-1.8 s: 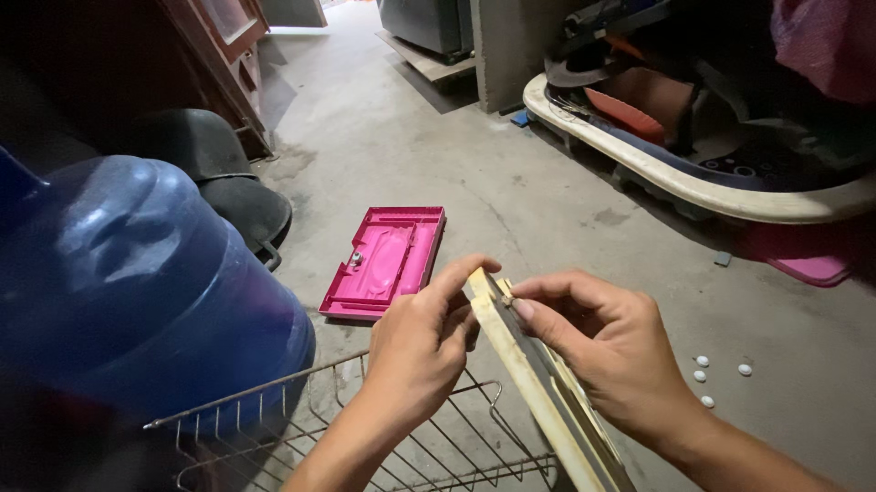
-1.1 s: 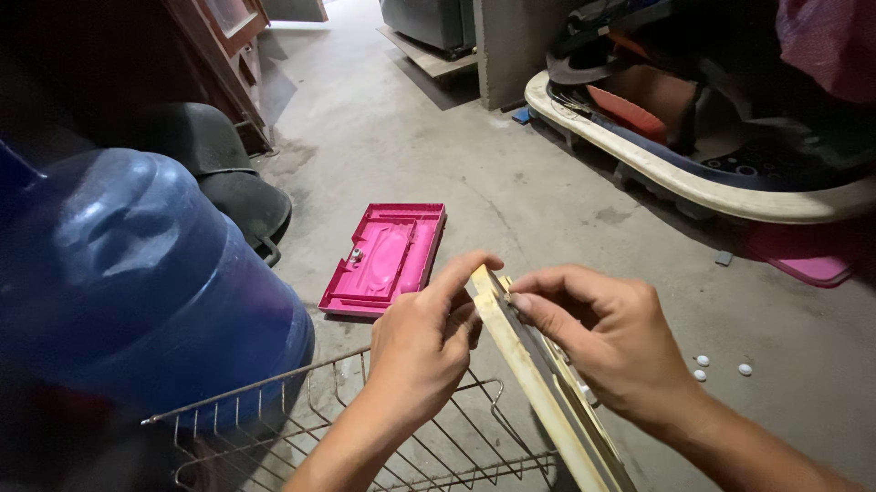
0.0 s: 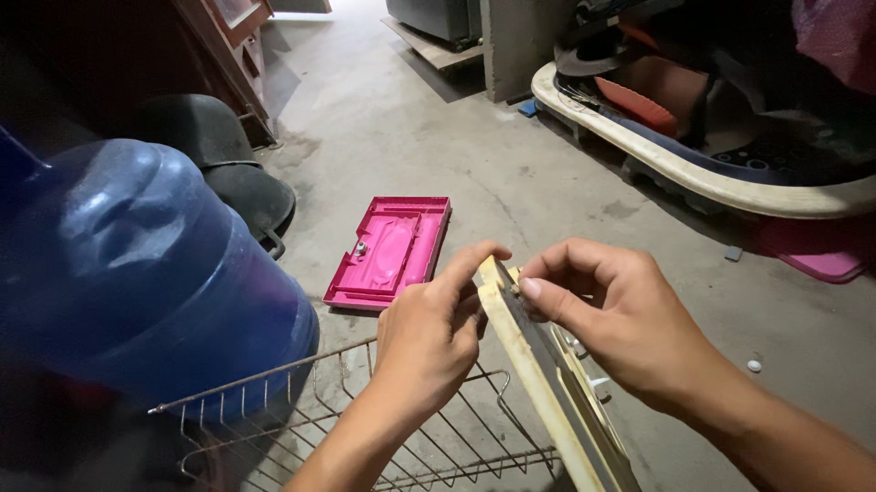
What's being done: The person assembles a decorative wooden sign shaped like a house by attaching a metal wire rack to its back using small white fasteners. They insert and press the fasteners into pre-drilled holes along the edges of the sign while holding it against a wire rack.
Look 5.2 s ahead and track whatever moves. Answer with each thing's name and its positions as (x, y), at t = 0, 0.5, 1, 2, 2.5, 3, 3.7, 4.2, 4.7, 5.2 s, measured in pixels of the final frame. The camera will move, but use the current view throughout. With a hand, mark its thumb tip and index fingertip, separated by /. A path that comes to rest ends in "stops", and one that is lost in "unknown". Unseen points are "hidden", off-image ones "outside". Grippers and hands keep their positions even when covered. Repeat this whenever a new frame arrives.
right hand: (532, 290)/(519, 288) (529, 286)/(527, 287) (522, 262)/(518, 273) (535, 271)/(527, 277) (535, 275)/(524, 283) (534, 277)/(523, 285) (532, 271)/(519, 269) (522, 277)/(510, 300) (521, 295)/(511, 288) (516, 275)/(510, 315)

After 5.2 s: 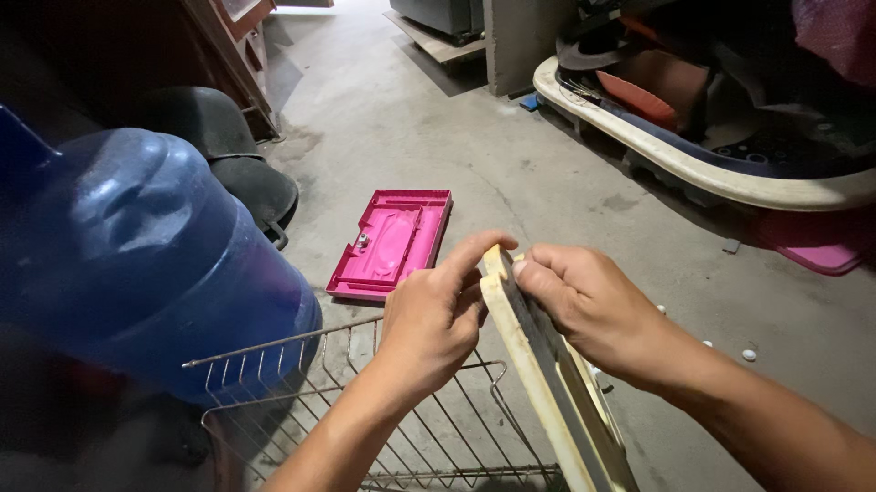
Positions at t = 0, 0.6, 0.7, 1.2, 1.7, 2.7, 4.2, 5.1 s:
cream-edged decorative sign panel: (556, 374) (555, 374) (554, 374) (554, 375) (555, 377) (554, 379) (549, 362) (549, 357)
right hand: (519, 267)/(512, 307) (515, 257)/(501, 299) (514, 262)/(505, 298) (515, 249)/(526, 294) (510, 271)/(521, 280) (514, 276)/(529, 275) (514, 267)/(526, 292) (528, 264)/(530, 302)

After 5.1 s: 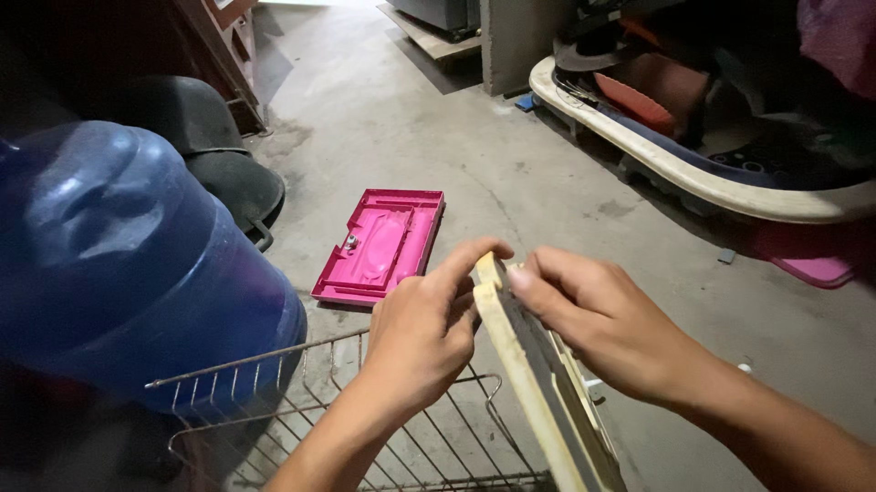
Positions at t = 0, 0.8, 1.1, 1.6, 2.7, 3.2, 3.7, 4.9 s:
cream-edged decorative sign panel: (547, 379) (553, 389) (545, 392) (553, 394) (540, 397) stops
metal wire rack: (356, 424) (353, 441) (348, 445) (355, 441) (354, 436) stops
left hand: (482, 300)/(501, 252) (481, 301)/(496, 254) (481, 302)/(497, 254) (491, 308)/(502, 260) (485, 316)/(504, 265) stops
right hand: (527, 276)/(528, 317) (504, 266)/(504, 310) (506, 275)/(504, 313) (528, 306)/(527, 301) (512, 304)/(524, 302) (532, 327)/(530, 321) (524, 324)/(522, 302) (528, 329)/(518, 288)

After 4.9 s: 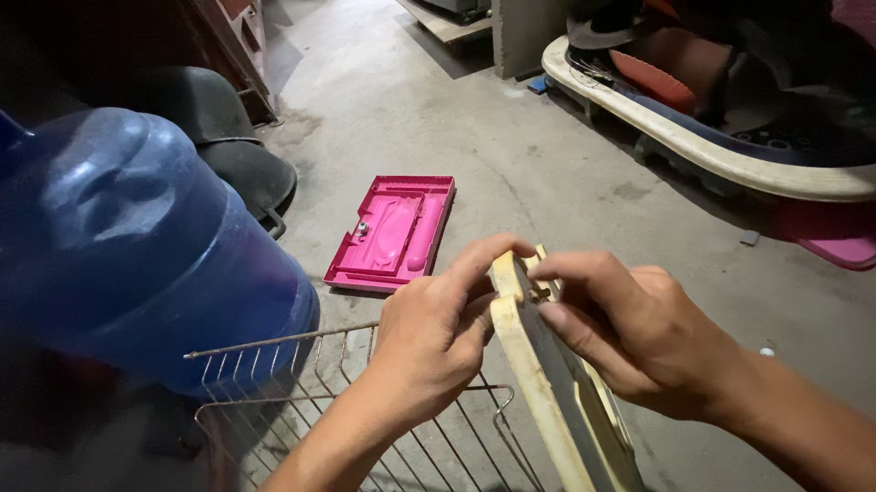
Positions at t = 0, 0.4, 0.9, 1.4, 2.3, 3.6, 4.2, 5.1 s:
right hand: (547, 314)/(537, 272) (540, 305)/(543, 283) (542, 312)/(542, 284) (537, 299)/(550, 287) (542, 302)/(533, 296) (552, 289)/(547, 308) (543, 299)/(543, 303) (546, 313)/(537, 287)

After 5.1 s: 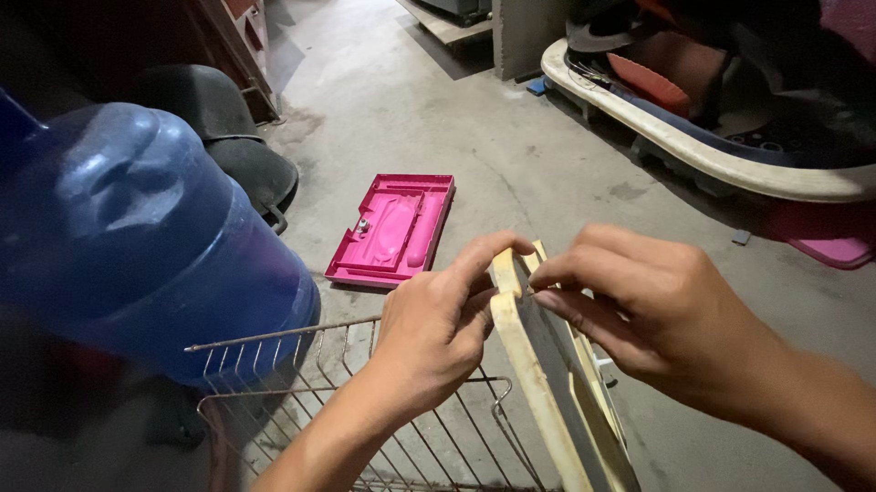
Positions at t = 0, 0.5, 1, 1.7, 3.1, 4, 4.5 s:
cream-edged decorative sign panel: (561, 376) (565, 376) (568, 376) (569, 376) (607, 371) (677, 359) (672, 378)
metal wire rack: (372, 410) (375, 409) (379, 409) (380, 408) (373, 410) (424, 349) (434, 374)
left hand: (503, 300)/(521, 245) (510, 294)/(524, 241) (515, 296)/(528, 242) (514, 298)/(531, 244) (518, 269)/(494, 298) (597, 238)/(562, 257) (585, 253)/(556, 270)
right hand: (547, 308)/(539, 283) (544, 266)/(553, 277) (549, 269)/(550, 290) (546, 258)/(525, 308) (591, 234)/(611, 285) (692, 237)/(682, 270) (679, 231)/(671, 281)

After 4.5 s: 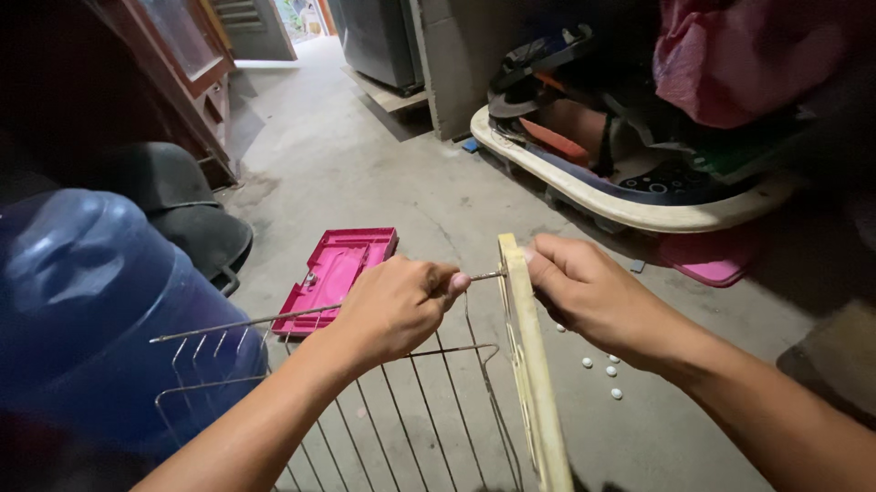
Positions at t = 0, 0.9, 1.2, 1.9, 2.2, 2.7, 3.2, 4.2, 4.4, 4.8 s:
cream-edged decorative sign panel: (531, 366) (513, 372) (538, 373) (516, 379) (507, 384) (511, 383) (506, 383) (501, 384) (504, 383) (497, 382)
metal wire rack: (353, 391) (308, 424) (330, 427) (332, 464) (334, 467) (335, 462) (334, 463) (334, 461) (332, 460) (327, 458)
left hand: (464, 278)/(451, 295) (441, 301)/(434, 313) (458, 295)/(460, 297) (460, 315)/(448, 300) (448, 315)/(446, 307) (448, 321)/(450, 305) (446, 323)/(446, 305) (441, 324)/(445, 313) (445, 331)/(443, 313) (442, 322)/(443, 312)
right hand: (520, 254)/(525, 293) (492, 269)/(509, 307) (513, 267)/(510, 292) (481, 283)/(481, 315) (465, 289)/(479, 323) (471, 292)/(479, 321) (464, 297)/(470, 316) (460, 307)/(465, 312) (468, 295)/(480, 318) (473, 309)/(470, 321)

